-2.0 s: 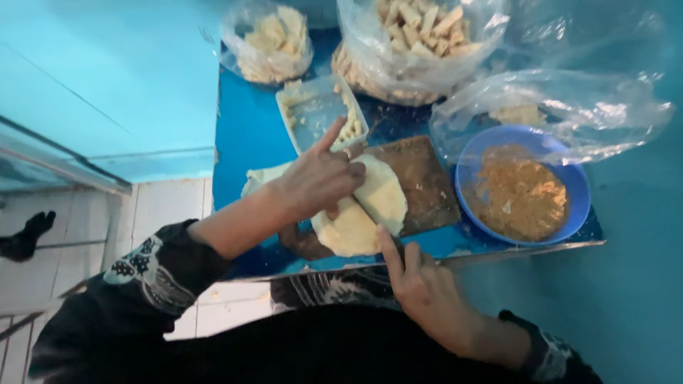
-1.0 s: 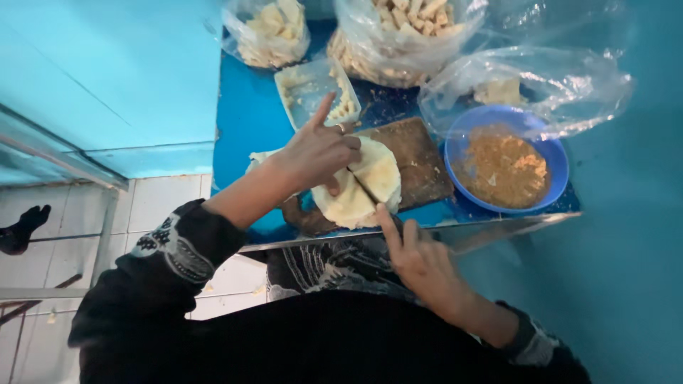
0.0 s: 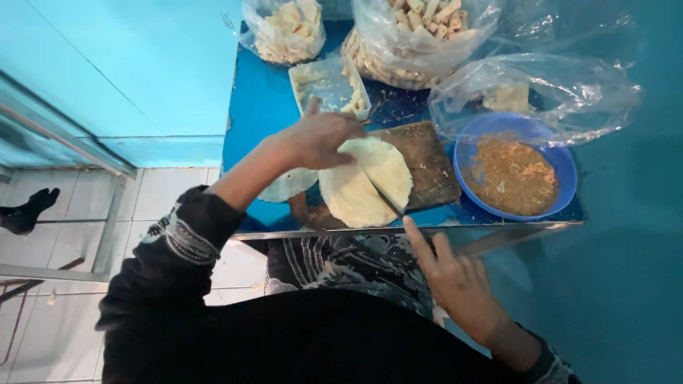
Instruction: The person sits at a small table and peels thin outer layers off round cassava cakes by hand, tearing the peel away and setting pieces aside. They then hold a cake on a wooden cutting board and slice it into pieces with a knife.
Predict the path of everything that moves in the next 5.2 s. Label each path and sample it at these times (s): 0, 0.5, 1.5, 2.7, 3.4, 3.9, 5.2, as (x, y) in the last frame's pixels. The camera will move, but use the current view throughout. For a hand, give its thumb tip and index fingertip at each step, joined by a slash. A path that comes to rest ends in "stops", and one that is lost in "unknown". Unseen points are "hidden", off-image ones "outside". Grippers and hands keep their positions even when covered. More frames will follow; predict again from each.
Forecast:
kitchen knife with dark handle: (396, 209) (398, 213) (397, 215) (393, 210) (395, 220) (398, 220) (420, 222)
left hand: (349, 172)/(362, 145) (359, 169)/(354, 145) (361, 171)/(368, 143) (373, 209)/(376, 159) (372, 211)/(371, 158) (370, 206)/(362, 139) (370, 204)/(369, 191)
right hand: (435, 261)/(410, 218) (421, 259)/(405, 214) (424, 264)/(409, 218) (436, 265)/(408, 223) (438, 274)/(412, 235) (440, 281)/(418, 242) (451, 267)/(445, 231)

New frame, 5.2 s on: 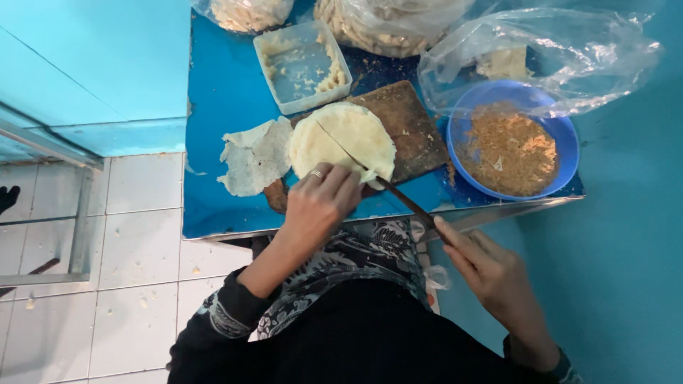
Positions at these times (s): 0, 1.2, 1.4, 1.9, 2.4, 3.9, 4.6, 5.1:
kitchen knife with dark handle: (411, 205) (430, 221) (448, 200) (364, 163) (363, 169) (433, 140) (390, 112) (390, 112)
half-round stack of pale cassava sheets: (320, 160) (320, 160) (320, 160) (320, 160) (320, 160) (320, 160) (305, 143) (318, 161)
left hand: (356, 188)/(354, 175) (347, 192)/(346, 171) (355, 194)/(348, 170) (328, 173)/(319, 157) (334, 172)/(321, 156) (364, 212)/(349, 176) (341, 167)/(330, 169) (338, 188)/(345, 156)
right hand: (446, 251)/(439, 214) (475, 269)/(461, 228) (479, 251)/(479, 213) (391, 205)/(381, 169) (407, 217)/(371, 178) (423, 163)/(432, 123) (382, 177)/(368, 151) (386, 163)/(365, 152)

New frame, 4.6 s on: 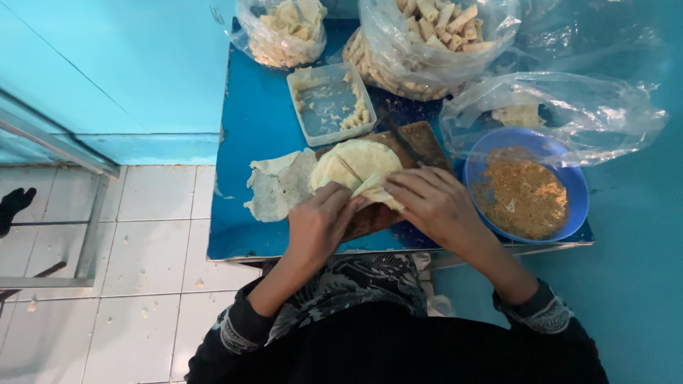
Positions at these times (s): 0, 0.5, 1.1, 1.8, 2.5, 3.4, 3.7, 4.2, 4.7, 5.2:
kitchen knife with dark handle: (412, 153) (412, 153) (416, 164) (396, 228) (390, 227) (409, 216) (404, 232) (398, 246) (442, 248) (384, 211)
half-round stack of pale cassava sheets: (333, 178) (342, 193) (345, 200) (345, 200) (345, 200) (337, 189) (343, 202) (340, 198) (340, 198) (331, 197)
half-round stack of pale cassava sheets: (372, 164) (375, 170) (387, 174) stops
left hand: (362, 200)/(351, 200) (357, 218)/(366, 188) (357, 231)/(363, 204) (359, 232)/(364, 208) (361, 231)/(364, 209) (347, 223)/(353, 199) (350, 238)/(362, 211) (347, 229)/(356, 207) (348, 236)/(351, 210) (333, 230)/(332, 203)
right hand: (399, 211)/(387, 185) (404, 198)/(385, 186) (443, 206)/(432, 165) (425, 285)/(430, 247) (420, 282)/(418, 243) (441, 255)/(438, 221) (436, 289)/(438, 246) (423, 295)/(421, 262) (478, 292)/(480, 259) (405, 257)/(407, 222)

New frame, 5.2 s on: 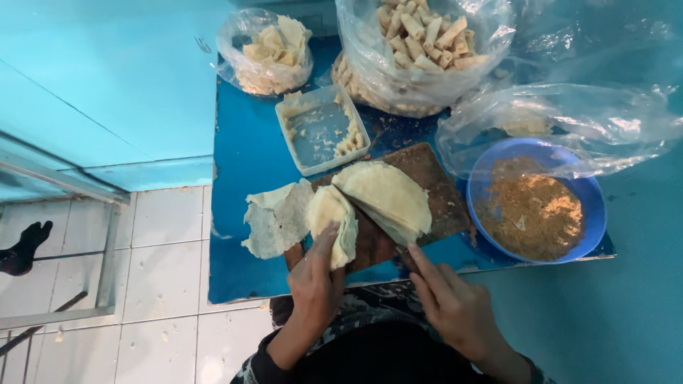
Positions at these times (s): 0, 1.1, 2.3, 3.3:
kitchen knife with dark handle: (386, 234) (444, 201) (418, 171) (418, 171)
half-round stack of pale cassava sheets: (330, 224) (298, 204) (215, 238) (233, 251)
left hand: (335, 255)/(332, 229) (282, 204)/(282, 189) (193, 236)/(201, 221) (211, 253)/(219, 237)
right hand: (412, 279)/(411, 243) (445, 219)/(453, 189) (405, 232)/(398, 206) (422, 220)/(420, 205)

